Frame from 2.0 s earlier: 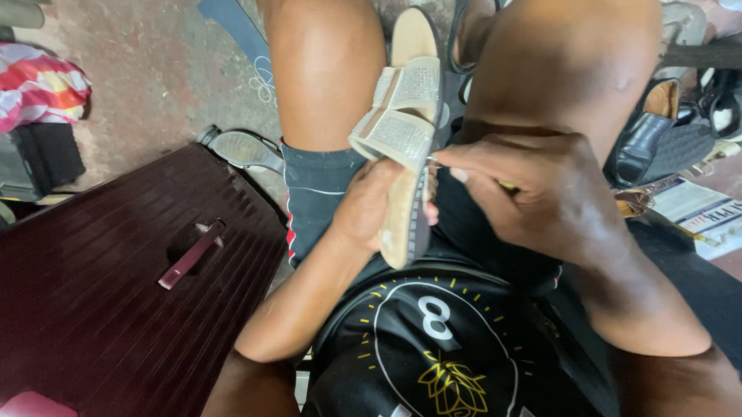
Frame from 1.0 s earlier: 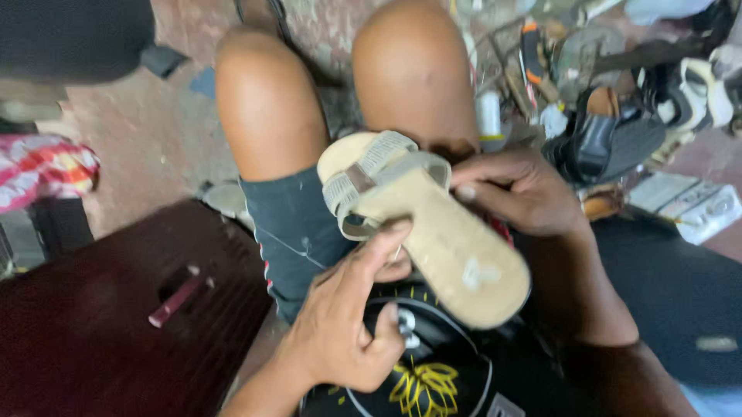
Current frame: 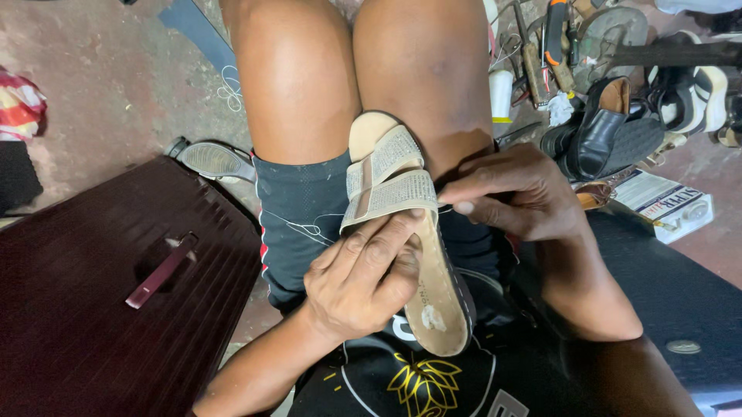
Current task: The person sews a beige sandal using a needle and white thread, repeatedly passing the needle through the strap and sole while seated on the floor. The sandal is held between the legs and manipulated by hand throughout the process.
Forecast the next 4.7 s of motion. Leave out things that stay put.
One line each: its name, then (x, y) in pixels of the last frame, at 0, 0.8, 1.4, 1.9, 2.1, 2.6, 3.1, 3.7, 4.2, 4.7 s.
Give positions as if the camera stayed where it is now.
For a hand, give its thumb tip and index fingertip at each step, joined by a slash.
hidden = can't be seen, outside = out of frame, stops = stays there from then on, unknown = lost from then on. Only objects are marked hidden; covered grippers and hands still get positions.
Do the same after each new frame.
beige sandal with rhinestone straps: (403, 214) (408, 204) (413, 203) (416, 200) (415, 201) (414, 202) (415, 200) (414, 199) (417, 199) (406, 198)
sewing awl needle with yellow handle: (450, 205) (462, 195) hidden hidden hidden hidden hidden hidden hidden (593, 226)
white thread: (304, 228) (303, 226) (314, 230) (316, 232) (314, 231) (314, 230) (315, 227) (317, 223) (324, 225) hidden
left hand: (411, 237)/(398, 255) (426, 233)/(412, 240) (429, 225)/(414, 243) (434, 222)/(417, 240) (432, 223)/(420, 238) (430, 228)/(420, 240) (432, 232)/(423, 239) (430, 225)/(435, 229) (432, 229)/(429, 233) (418, 220)/(405, 238)
right hand: (462, 204)/(449, 193) (457, 195)/(448, 188) (463, 198)/(455, 186) (461, 197)/(453, 185) (459, 198)/(453, 188) (460, 199)/(451, 193) (460, 199)/(451, 198) (455, 198)/(451, 189) (453, 194)/(456, 192) (530, 166)/(516, 149)

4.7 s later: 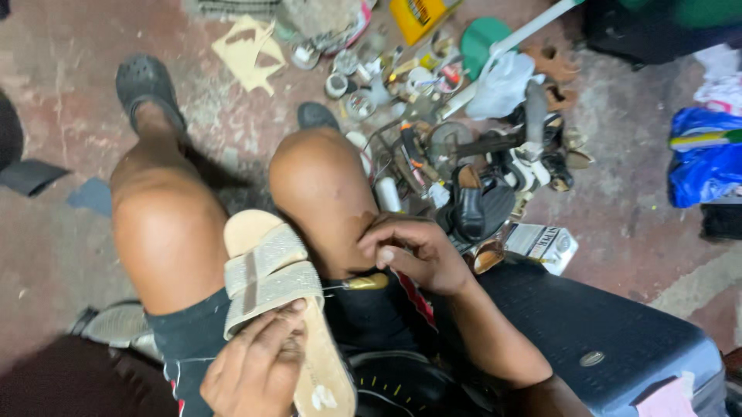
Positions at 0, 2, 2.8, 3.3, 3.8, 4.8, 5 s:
beige sandal with rhinestone straps: (284, 301) (301, 315) (293, 246) (320, 186) (334, 185) (303, 189) (289, 200)
sewing awl needle with yellow handle: (357, 283) (357, 283) hidden hidden hidden (353, 199) (332, 215)
white thread: hidden outside (264, 275) (307, 223) (226, 219) (213, 248) (217, 244)
left hand: (299, 316)/(289, 334) (278, 285)/(301, 267) (313, 316)/(335, 308) (284, 282)/(263, 232) (144, 262)/(116, 242) (286, 234)/(291, 215) (274, 229)/(292, 211)
right hand: (374, 251)/(363, 242) (505, 239)/(493, 220) (369, 232)/(351, 224) (372, 193)/(364, 191) (382, 176)/(377, 181) (357, 197)/(353, 191) (340, 218)/(333, 205)

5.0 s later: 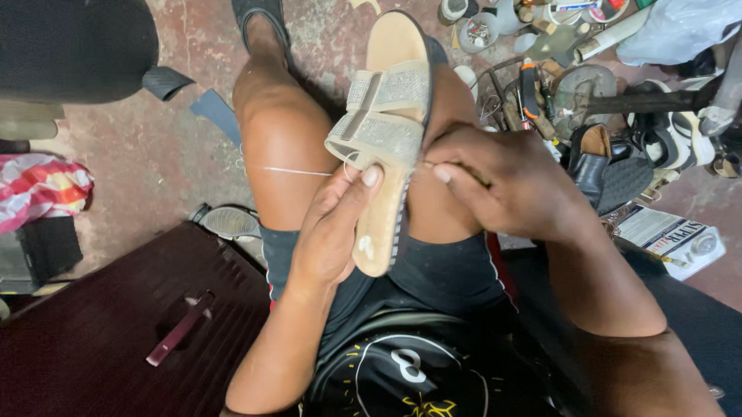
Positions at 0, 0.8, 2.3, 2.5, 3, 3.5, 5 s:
beige sandal with rhinestone straps: (388, 141) (343, 157) (340, 180) (340, 183) (358, 171) (393, 200) (389, 216)
sewing awl needle with yellow handle: (431, 164) hidden (365, 216) (366, 217) hidden hidden (485, 195)
white thread: (311, 173) (281, 200) stops
left hand: (369, 171)/(389, 153) (341, 185)/(369, 170) (320, 205)/(364, 208) (323, 209)/(366, 213) (370, 209)/(387, 199) (407, 246)/(428, 220) (412, 229)/(435, 205)
right hand: (441, 170)/(436, 155) (392, 171)/(405, 173) (392, 222)/(369, 205) (391, 222)/(367, 204) (423, 195)/(400, 186) (461, 202)/(459, 192) (446, 205)/(440, 204)

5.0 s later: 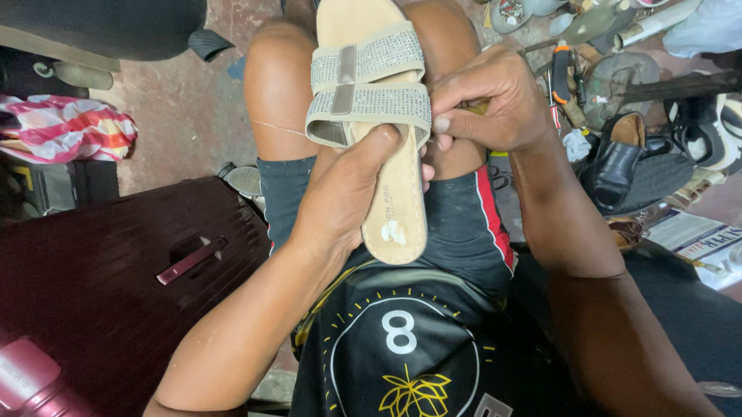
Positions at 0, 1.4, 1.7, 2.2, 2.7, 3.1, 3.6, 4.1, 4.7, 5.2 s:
beige sandal with rhinestone straps: (377, 122) (375, 112) (373, 113) (373, 111) (370, 109) (373, 110) (389, 119) (423, 114) (406, 114) (367, 153)
sewing awl needle with yellow handle: (473, 108) (472, 100) (473, 101) (469, 101) (466, 100) (457, 98) hidden hidden hidden (378, 173)
white thread: (284, 130) (284, 130) (284, 130) (284, 130) (284, 130) (284, 130) (300, 142) (354, 164) (366, 186) (370, 211)
left hand: (393, 126)/(422, 113) (394, 119)/(421, 105) (392, 118)/(418, 107) (394, 116)/(418, 107) (392, 117)/(422, 105) (394, 118)/(422, 110) (394, 147)/(421, 118) (295, 165)/(303, 163) (310, 192)/(307, 191) (346, 194)/(366, 187)
right hand: (434, 119)/(430, 119) (433, 112)/(430, 113) (433, 114)/(432, 113) (430, 113)/(432, 116) (428, 116)/(426, 117) (420, 115)/(426, 120) (442, 113)/(443, 113) (472, 121)/(472, 118) (458, 129)/(451, 118) (390, 177)/(384, 168)

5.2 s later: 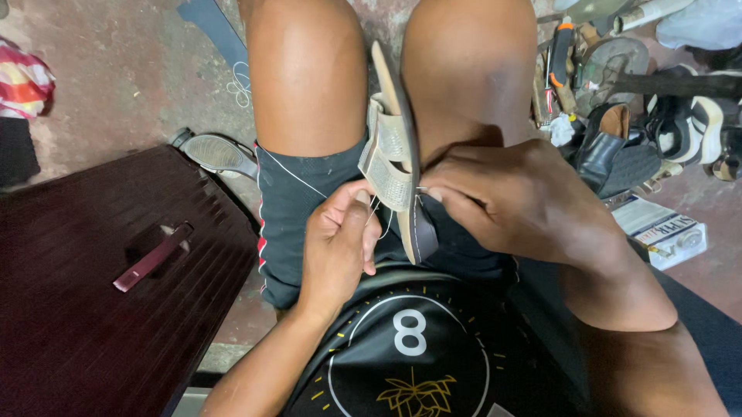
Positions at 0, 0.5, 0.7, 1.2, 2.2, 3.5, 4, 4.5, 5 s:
beige sandal with rhinestone straps: (398, 156) (391, 169) (387, 167) (388, 165) (385, 164) (378, 163) (371, 166) stops
sewing awl needle with yellow handle: (422, 190) (413, 197) hidden hidden (466, 180) (423, 239) (406, 232) (408, 230) (405, 234)
white thread: (377, 208) (335, 198) (323, 192) (324, 193) (429, 189) (352, 197) (337, 193) stops
left hand: (363, 198)/(386, 190) (379, 206)/(388, 199) (384, 208)/(387, 202) (384, 210)/(387, 205) (405, 221)/(353, 155) (331, 211)/(337, 184) (310, 206)/(321, 183) (303, 207)/(315, 184) (309, 212)/(320, 189)
right hand: (436, 195)/(431, 185) (427, 206)/(412, 194) (428, 204)/(415, 195) (420, 206)/(429, 199) (469, 179)/(518, 180) (401, 227)/(406, 219) (382, 222)/(388, 213) (381, 221)/(389, 205) (388, 222)/(394, 214)

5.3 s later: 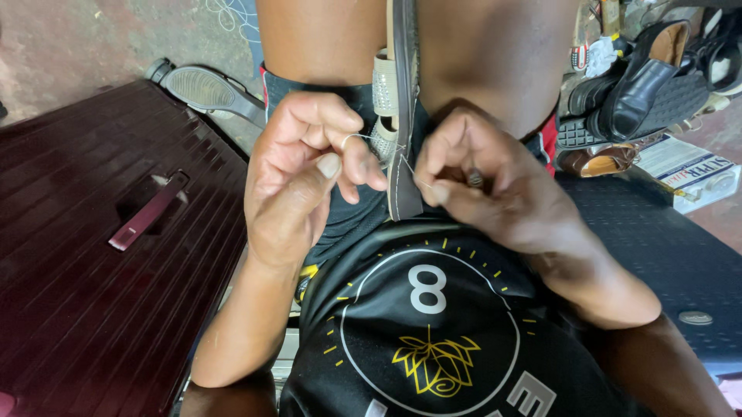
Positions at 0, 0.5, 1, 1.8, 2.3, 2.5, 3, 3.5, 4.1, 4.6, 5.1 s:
beige sandal with rhinestone straps: (398, 98) (406, 90) (403, 84) (399, 107) (412, 102) (405, 100) (398, 102) (402, 104) (410, 103) (414, 109) (416, 104)
sewing awl needle with yellow handle: (472, 180) (487, 188) (474, 180) (457, 170) (459, 166) (460, 178) hidden hidden hidden (542, 107) (560, 123)
white thread: (362, 137) (436, 176) (450, 128) (431, 167) (354, 159) (428, 153) (427, 156) (426, 155) (439, 155) (454, 155) (450, 152)
left hand: (338, 156)/(353, 125) (437, 190)/(439, 116) (447, 204)/(423, 99) (371, 174)/(333, 190) (246, 147)/(220, 158) (370, 175)/(361, 145) (379, 166)/(355, 181) (343, 176)/(339, 174) (396, 162)/(332, 175) (382, 168)/(323, 185) (423, 147)/(395, 118)
right hand: (434, 188)/(438, 175) (427, 192)/(435, 168) (663, 28)/outside (390, 211)/(439, 136) (404, 182)/(443, 123) (409, 201)/(463, 105) (393, 186)/(438, 106) (416, 184)/(444, 143) (497, 152)/(506, 174) (507, 111)/(512, 149) (530, 128)/(512, 148)

